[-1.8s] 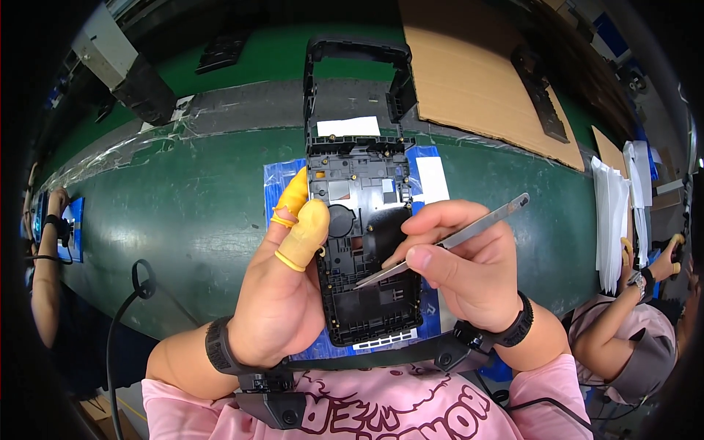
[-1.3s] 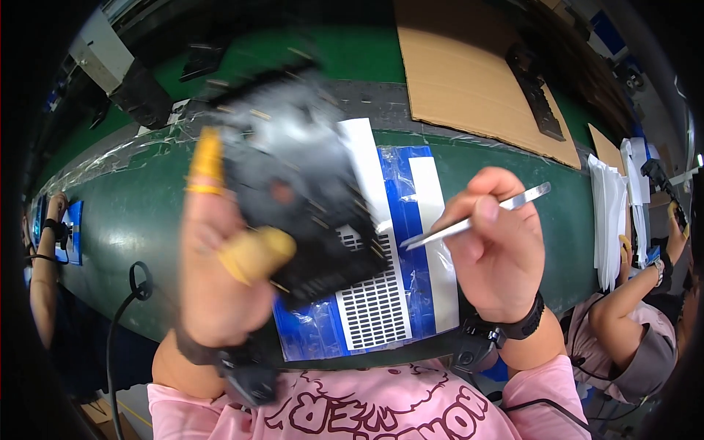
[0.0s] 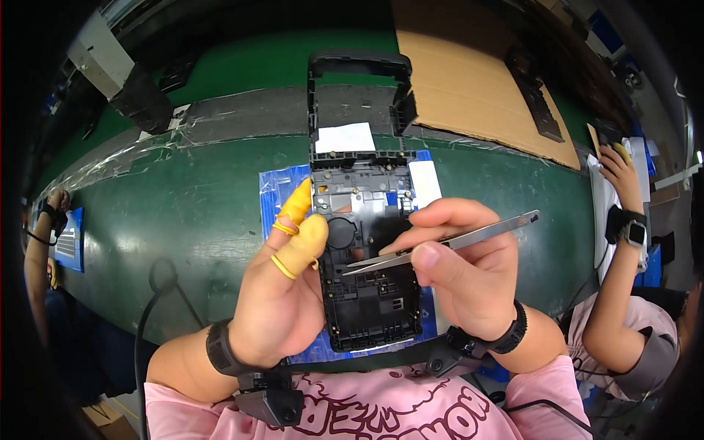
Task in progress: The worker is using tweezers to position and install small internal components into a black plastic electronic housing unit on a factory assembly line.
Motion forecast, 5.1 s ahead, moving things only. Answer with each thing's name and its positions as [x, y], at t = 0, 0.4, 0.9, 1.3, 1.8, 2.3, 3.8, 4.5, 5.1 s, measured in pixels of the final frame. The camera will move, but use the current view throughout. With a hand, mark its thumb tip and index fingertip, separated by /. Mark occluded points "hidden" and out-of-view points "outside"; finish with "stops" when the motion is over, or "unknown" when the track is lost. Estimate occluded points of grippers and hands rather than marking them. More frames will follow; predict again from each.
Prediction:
metal tweezers: [442, 244] [442, 240] [444, 241] [443, 240] [443, 236] [497, 177] [426, 209] [428, 211] [453, 232]
black plastic housing: [364, 214] [364, 217] [364, 217] [364, 216] [362, 217] [329, 56] [308, 39] stops
black plastic housing: hidden hidden hidden hidden hidden hidden [249, 149] [257, 160] [351, 191]
left hand: [314, 217]/[323, 178] [317, 220]/[331, 181] [319, 219]/[332, 179] [316, 222]/[330, 179] [321, 226]/[329, 179] [313, 40]/[308, 33] [199, 156]/[220, 134] [212, 163]/[224, 138] [310, 197]/[318, 162]
right hand: [421, 250]/[418, 206] [419, 242]/[416, 215] [420, 243]/[417, 216] [421, 242]/[418, 214] [420, 236]/[419, 211] [481, 166]/[477, 150] [393, 218]/[389, 206] [398, 218]/[389, 204] [429, 235]/[418, 207]

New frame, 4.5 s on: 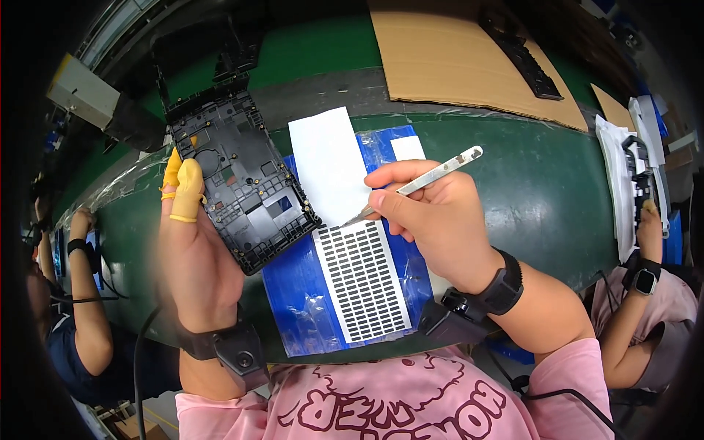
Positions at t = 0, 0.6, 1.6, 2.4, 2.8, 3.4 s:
metal tweezers: [409, 187] [425, 205] hidden [418, 198] [406, 194] [428, 197]
black plastic housing: [229, 159] [315, 175] hidden [207, 151] [230, 160] [324, 191]
left hand: [186, 169]/[198, 145] [269, 186]/[283, 152] unknown
right hand: [376, 197]/[367, 184] [397, 211]/[385, 182] unknown

